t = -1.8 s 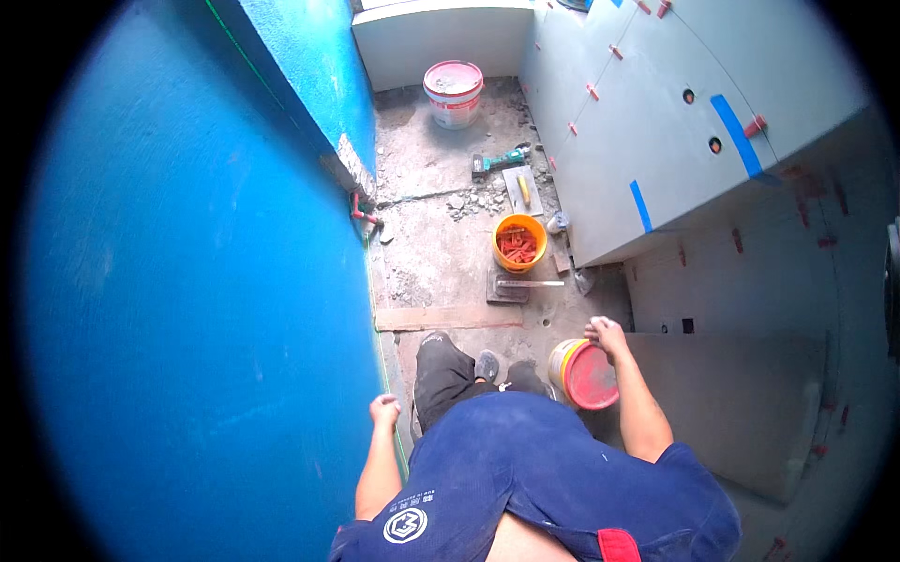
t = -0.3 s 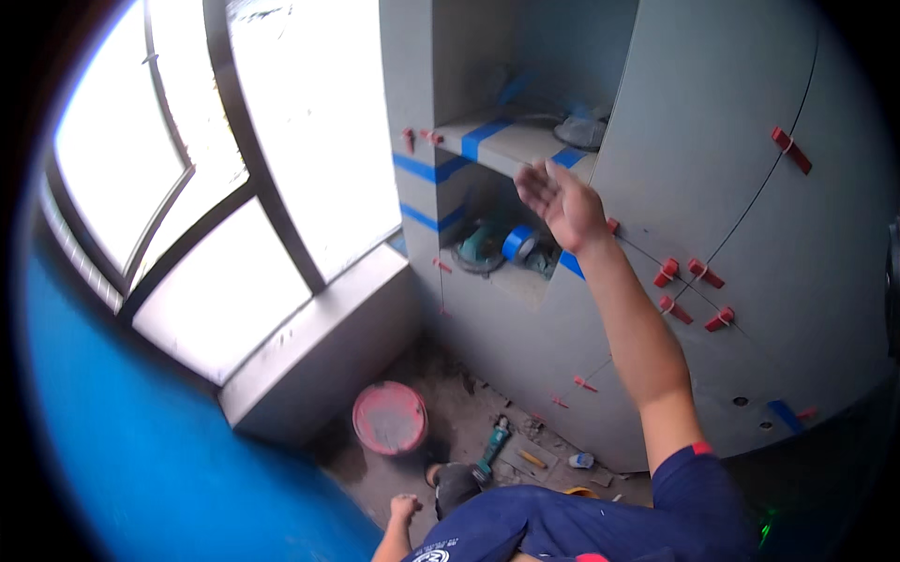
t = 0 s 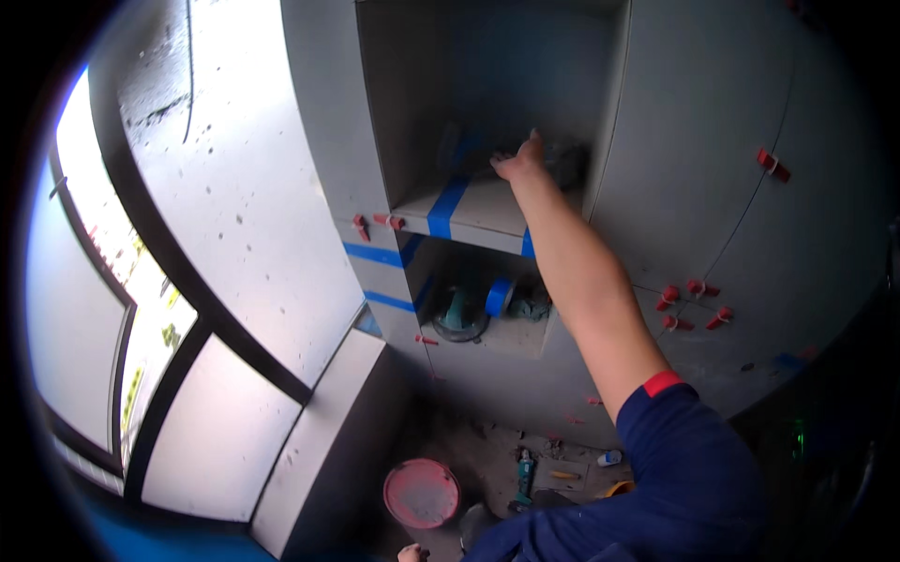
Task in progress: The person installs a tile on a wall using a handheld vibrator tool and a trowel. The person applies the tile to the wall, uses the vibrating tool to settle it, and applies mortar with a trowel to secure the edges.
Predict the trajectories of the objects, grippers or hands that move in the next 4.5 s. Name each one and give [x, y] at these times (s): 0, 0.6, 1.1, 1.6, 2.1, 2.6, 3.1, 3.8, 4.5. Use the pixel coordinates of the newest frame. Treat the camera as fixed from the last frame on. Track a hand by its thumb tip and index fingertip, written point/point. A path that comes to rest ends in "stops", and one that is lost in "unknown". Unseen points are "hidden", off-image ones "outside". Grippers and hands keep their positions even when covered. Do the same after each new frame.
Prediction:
grey and blue cordless tile vibrator: [560, 160] [481, 225] [604, 549] outside outside hidden hidden hidden hidden
left hand: [425, 547]/[428, 550] [408, 501]/[411, 504] [473, 507]/[468, 507] [543, 531]/[537, 532] [627, 517]/[624, 520] [761, 487]/[756, 487] [741, 478]/[737, 480] [802, 427]/[800, 426] [819, 438]/[816, 438]
right hand: [537, 128]/[517, 139] [522, 202]/[484, 257] [609, 538]/[607, 548] outside outside outside unknown

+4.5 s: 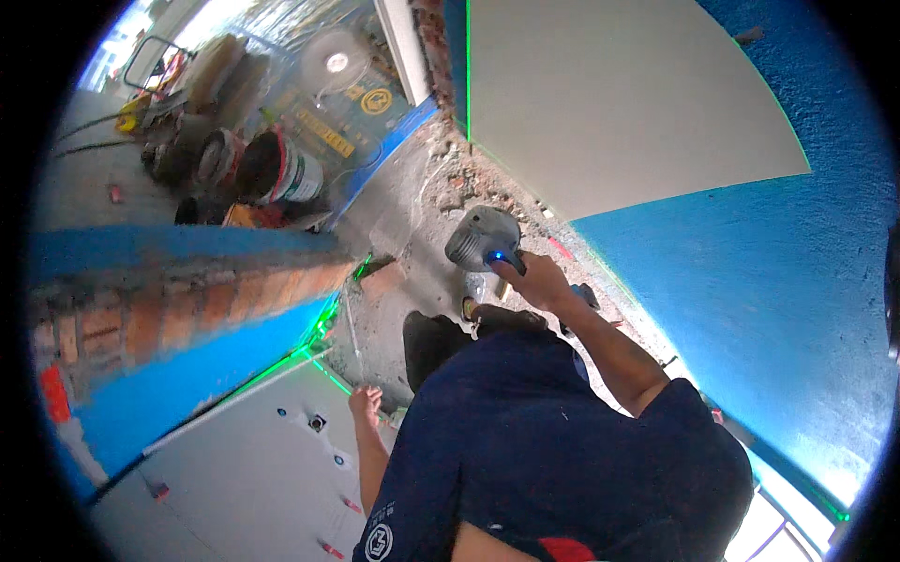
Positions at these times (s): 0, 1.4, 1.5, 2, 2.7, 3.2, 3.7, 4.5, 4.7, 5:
grey and blue cordless tile vibrator: [491, 247] [484, 243] [485, 238] [518, 263] [527, 242] [524, 248] [527, 245] [540, 246] [530, 243] [527, 244]
left hand: [368, 384]/[370, 382] [458, 195]/[458, 197] [481, 200]/[481, 199] [516, 245]/[529, 227] [511, 263]/[518, 261] [511, 272]/[517, 270] [512, 273]/[515, 268] [518, 271]/[529, 267] [511, 234]/[516, 230] [483, 226]/[485, 221]
right hand: [498, 269]/[517, 274] [483, 267]/[484, 280] [483, 268]/[485, 280] [523, 295]/[506, 296] [511, 292]/[511, 287] [511, 296]/[509, 296] [511, 293]/[513, 287] [526, 279]/[519, 290] stops

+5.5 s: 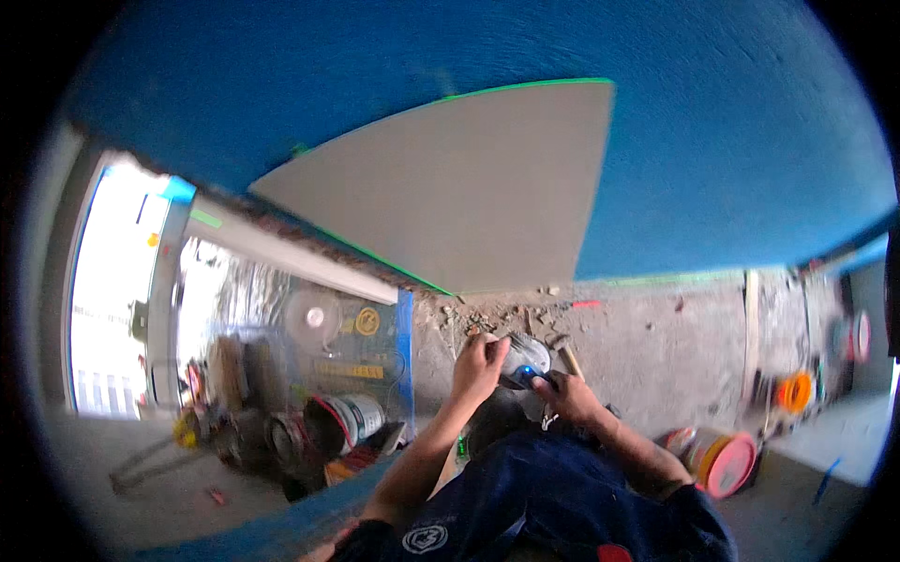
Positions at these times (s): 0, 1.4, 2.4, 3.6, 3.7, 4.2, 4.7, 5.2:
grey and blue cordless tile vibrator: [523, 365] [531, 298] [536, 297] [494, 292] [493, 292] [489, 292] [493, 283] [492, 283]
left hand: [506, 341]/[497, 344] [516, 295]/[512, 301] [523, 296]/[520, 302] [471, 295]/[476, 297] [473, 296]/[475, 299] [472, 297]/[469, 299] [470, 286]/[475, 288] [471, 290]/[474, 294]
right hand: [538, 381]/[550, 387] [530, 313]/[542, 311] [533, 311]/[545, 306] [502, 309]/[513, 296] [501, 309]/[511, 295] [497, 308]/[508, 297] [504, 298]/[515, 286] [508, 299]/[520, 287]

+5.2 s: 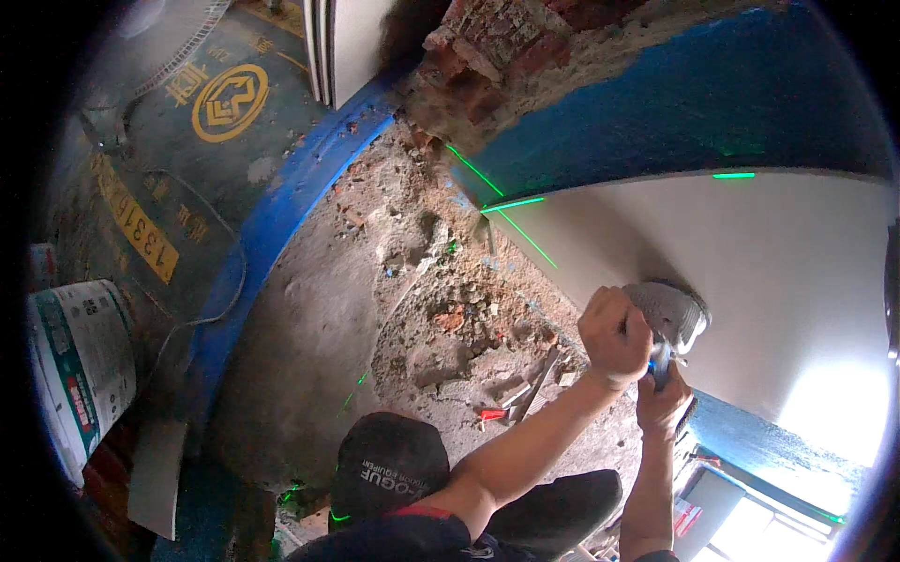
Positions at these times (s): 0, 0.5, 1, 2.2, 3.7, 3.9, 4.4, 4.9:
grey and blue cordless tile vibrator: [665, 327] [657, 322] [857, 394] [841, 413] hidden hidden hidden hidden
left hand: [636, 311]/[629, 322] [622, 294]/[615, 309] unknown
right hand: [638, 368]/[661, 359] [628, 364]/[656, 352] [807, 424]/[797, 411] [771, 463]/[779, 445] unknown

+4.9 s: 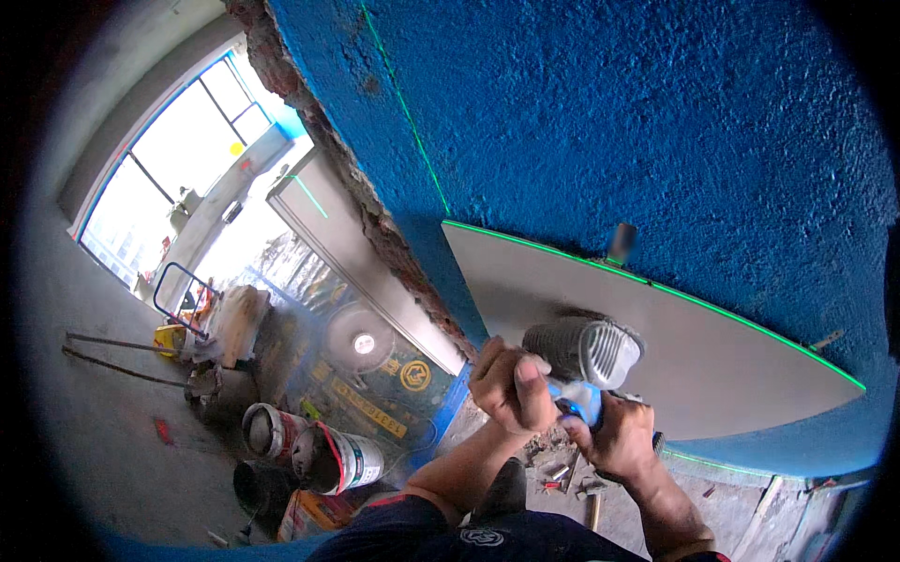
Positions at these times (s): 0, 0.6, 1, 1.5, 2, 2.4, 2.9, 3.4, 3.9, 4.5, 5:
grey and blue cordless tile vibrator: [584, 368] [586, 369] [676, 410] [672, 414] [695, 418] [734, 400] [596, 382] [538, 380] [521, 374] [489, 356] [505, 350]
left hand: [532, 362]/[538, 371] [555, 342]/[543, 357] [674, 408]/[655, 418] [686, 428]/[664, 434] [715, 440]/[698, 439] [753, 423]/[736, 426] [570, 373]/[558, 379] [501, 375]/[497, 378] [482, 366]/[481, 376] [445, 344]/[448, 353] [465, 328]/[465, 340]
right hand: [568, 423]/[596, 405] [557, 414]/[582, 396] [646, 441]/[662, 428] [639, 447]/[652, 435] [657, 453]/[668, 436] [685, 436]/[684, 429] [585, 414]/[606, 400] [530, 411]/[558, 405] [513, 408]/[539, 398] [484, 396]/[514, 386] [504, 383]/[535, 369]

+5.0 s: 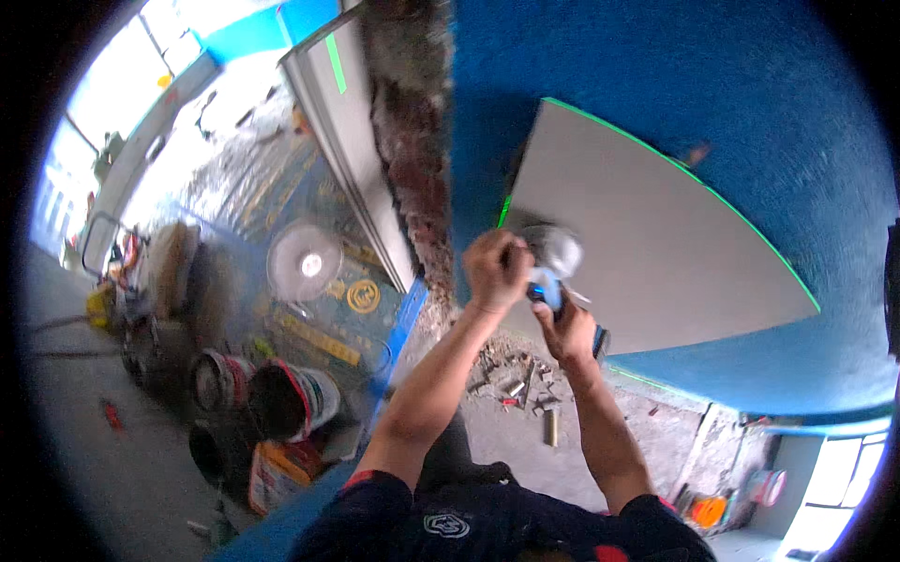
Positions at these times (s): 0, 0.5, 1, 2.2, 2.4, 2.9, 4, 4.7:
grey and blue cordless tile vibrator: [548, 267] [602, 260] [556, 278] [577, 192] [590, 210] [586, 255] [533, 443] [515, 561]
left hand: [524, 240]/[516, 254] [577, 246]/[562, 261] [526, 259]/[516, 274] [563, 146]/[543, 165] [579, 169]/[559, 186] [575, 242]/[553, 256] [386, 341]/[390, 346] [461, 376]/[446, 377]
right hand: [538, 303]/[560, 289] [586, 313]/[601, 291] [545, 315]/[567, 314] [539, 244]/[556, 232] [557, 258]/[573, 247] [555, 298]/[569, 288] [532, 457]/[533, 474] outside

